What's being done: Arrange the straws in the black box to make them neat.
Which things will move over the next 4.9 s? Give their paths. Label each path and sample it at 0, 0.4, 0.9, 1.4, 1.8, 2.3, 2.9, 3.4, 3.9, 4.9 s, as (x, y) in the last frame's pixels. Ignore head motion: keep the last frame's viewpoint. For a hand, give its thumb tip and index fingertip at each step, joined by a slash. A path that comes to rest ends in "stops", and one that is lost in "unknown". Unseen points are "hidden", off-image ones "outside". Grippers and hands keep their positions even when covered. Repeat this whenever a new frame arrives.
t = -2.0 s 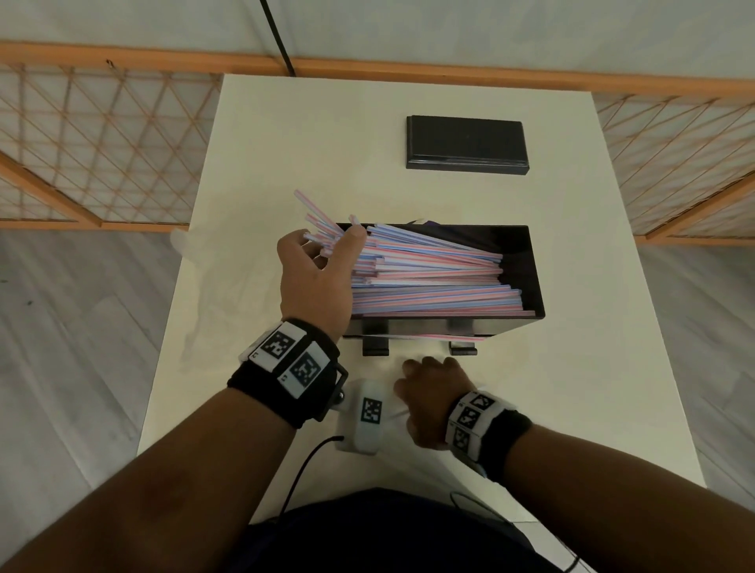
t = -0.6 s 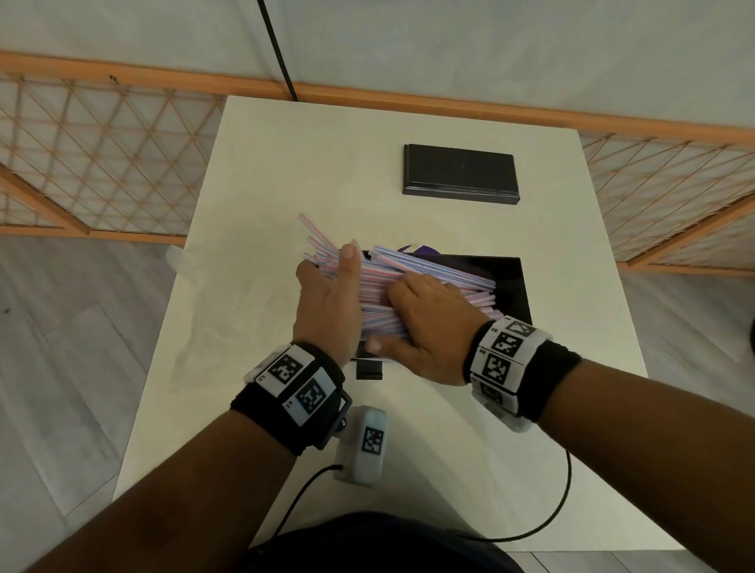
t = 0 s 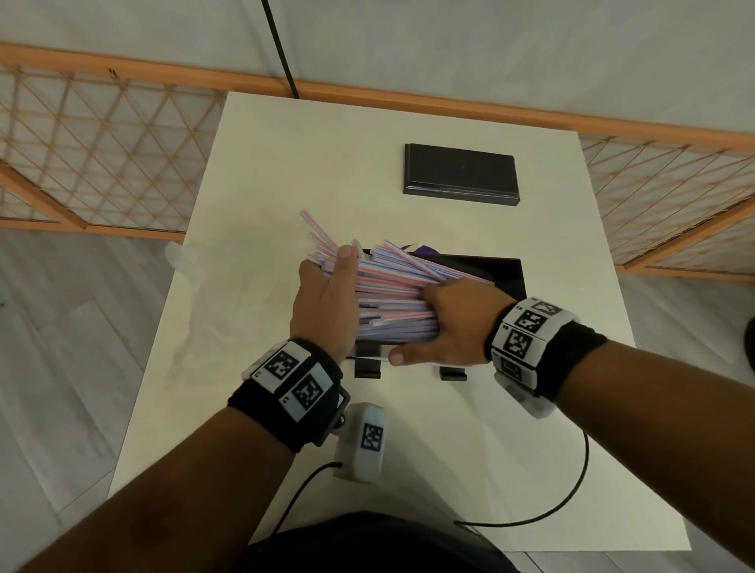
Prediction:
pile of pink and blue striped straws: (401, 295) (394, 294) (392, 294) (392, 293) (395, 290) (409, 295) (424, 299) (425, 300) (421, 301) (416, 289)
left hand: (343, 238)/(336, 261) (347, 244)/(341, 263) (352, 247)/(336, 264) (370, 247)/(342, 262) (381, 269)/(330, 261) (388, 294)/(343, 271) (394, 281)/(341, 271) (395, 283)/(344, 268) (371, 258)/(343, 262) (359, 232)/(341, 218)
right hand: (392, 360)/(420, 320) (385, 358)/(408, 317) (387, 364)/(414, 329) (399, 366)/(403, 328) (381, 337)/(407, 327) (428, 353)/(451, 330) (444, 398)/(446, 395) (454, 377)/(454, 383) (442, 378)/(439, 383) (388, 316)/(420, 247)

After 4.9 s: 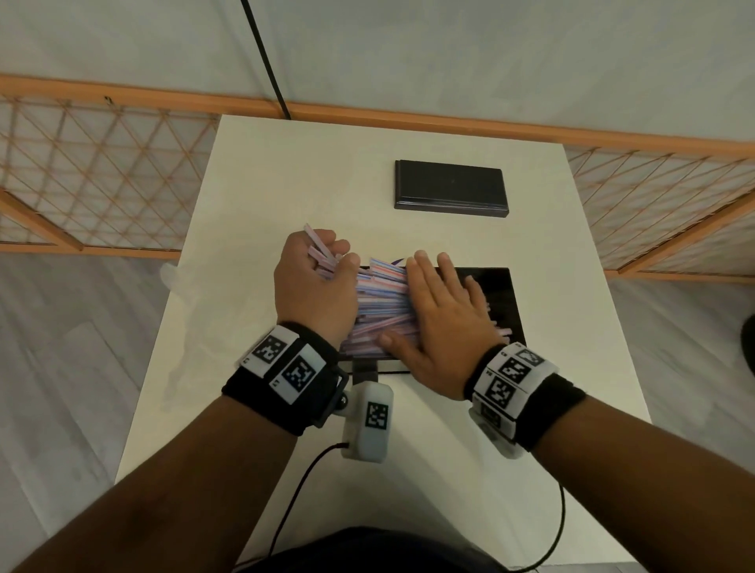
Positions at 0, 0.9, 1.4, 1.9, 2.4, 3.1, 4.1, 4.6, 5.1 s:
pile of pink and blue striped straws: (401, 310) (394, 314) (380, 340) (380, 340) (380, 340) hidden (401, 315) stops
small bunch of striped straws: (322, 252) (310, 237) (343, 230) (419, 154) (467, 170) hidden hidden hidden hidden
left hand: (349, 251)/(332, 237) (320, 241)/(327, 214) (340, 232)/(355, 201) (395, 122)/(408, 116) (311, 106)/(376, 108) (377, 216)/(373, 192) (326, 252)/(350, 265) (320, 241)/(350, 249) (340, 260)/(367, 279)
right hand: (380, 332)/(410, 262) (373, 321)/(409, 240) (338, 292)/(343, 238) (350, 223)/(344, 236) (403, 181)/(440, 238) (357, 309)/(372, 304) (388, 339)/(417, 303) (375, 344)/(392, 296) (359, 349)/(389, 310)

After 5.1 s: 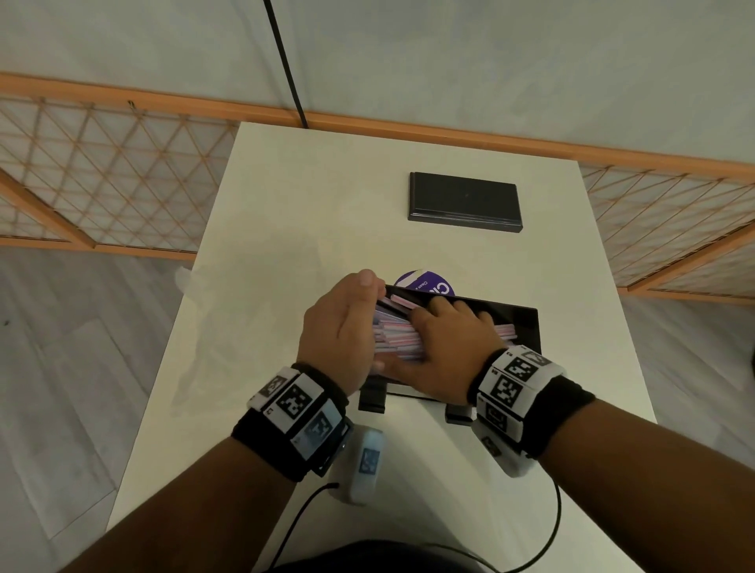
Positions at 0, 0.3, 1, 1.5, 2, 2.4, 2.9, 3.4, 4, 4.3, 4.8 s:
pile of pink and blue striped straws: (415, 337) (423, 340) (458, 342) (461, 343) (437, 346) (431, 350) (423, 354) (431, 351) (437, 357) stops
left hand: (361, 275)/(385, 293) (396, 243)/(391, 279) (430, 265)/(430, 281) (436, 258)/(432, 292) (379, 291)/(389, 296) (390, 289)/(382, 295) (430, 269)/(423, 275) (450, 281)/(434, 279) (445, 286)/(438, 289) (438, 299)/(438, 296) (439, 296)/(433, 304)
right hand: (374, 363)/(403, 323) (383, 372)/(409, 332) (407, 364)/(419, 309) (413, 360)/(423, 311) (401, 398)/(426, 306) (382, 389)/(407, 327) (397, 397)/(419, 322) (428, 369)/(435, 327) (436, 370)/(439, 338) (428, 378)/(431, 342) (419, 414)/(416, 333)

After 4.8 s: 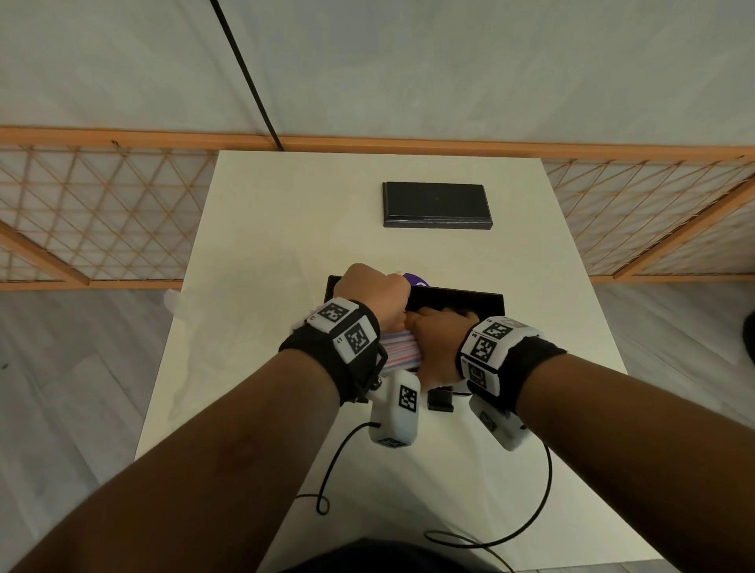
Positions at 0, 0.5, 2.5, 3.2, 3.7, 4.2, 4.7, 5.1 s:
pile of pink and blue striped straws: (402, 347) (397, 340) hidden (399, 343) (394, 334) (393, 331) (393, 338) (417, 342)
left hand: (406, 290)/(403, 299) (377, 251)/(376, 270) unknown

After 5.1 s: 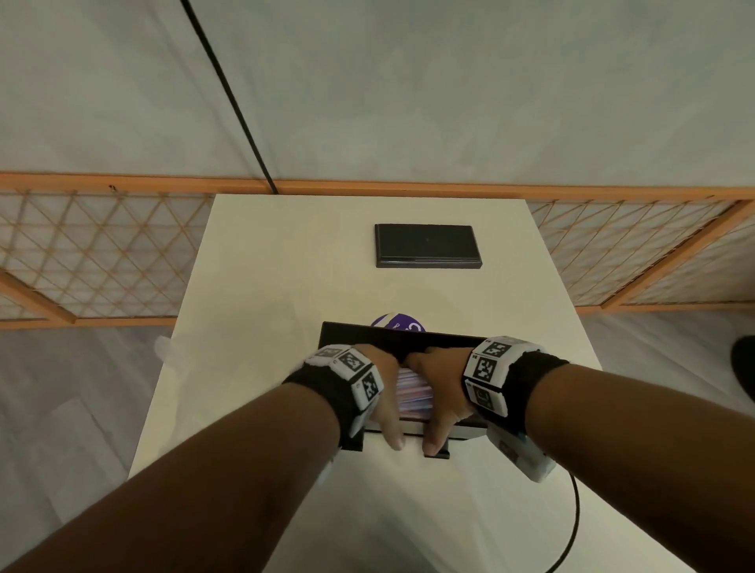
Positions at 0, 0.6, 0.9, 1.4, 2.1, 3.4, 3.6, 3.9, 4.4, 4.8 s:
pile of pink and blue striped straws: (412, 390) (409, 392) (410, 397) (402, 410) (390, 412) (413, 423) (412, 426) (409, 427) stops
left hand: (401, 449)/(386, 390) (408, 446)/(382, 382) (407, 460)/(390, 391) (395, 468)/(382, 385) (358, 320)/(358, 336) (401, 467)/(401, 404) (417, 496)/(396, 404) (416, 506)/(398, 413) (411, 502)/(393, 437) (412, 503)/(391, 431)
right hand: (425, 453)/(401, 372) (417, 451)/(404, 381) (423, 450)/(400, 375) (408, 472)/(386, 392) (388, 463)/(393, 413) (416, 479)/(419, 403) (421, 491)/(415, 405) (423, 501)/(410, 409) (417, 499)/(411, 427) (421, 499)/(414, 427)

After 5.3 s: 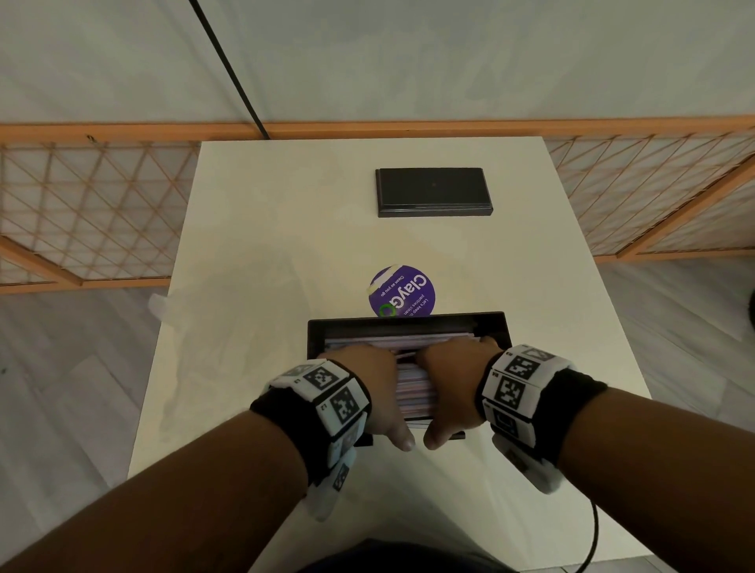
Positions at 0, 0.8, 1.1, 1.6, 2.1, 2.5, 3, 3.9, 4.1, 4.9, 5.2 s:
left hand: (417, 450)/(394, 387) (411, 447)/(393, 395) (412, 446)/(391, 385) (414, 446)/(391, 392) (416, 447)/(394, 384) (413, 446)/(398, 393) (414, 444)/(390, 400) (416, 442)/(394, 398) (414, 438)/(390, 407) (408, 438)/(389, 402) (403, 436)/(389, 388)
right hand: (425, 449)/(425, 390) (425, 448)/(426, 392) (424, 447)/(426, 397) (424, 445)/(426, 393) (423, 444)/(425, 393) (423, 442)/(425, 395) (423, 438)/(439, 401) (426, 431)/(443, 399) (421, 434)/(433, 406) (423, 429)/(422, 396) (425, 429)/(436, 408)

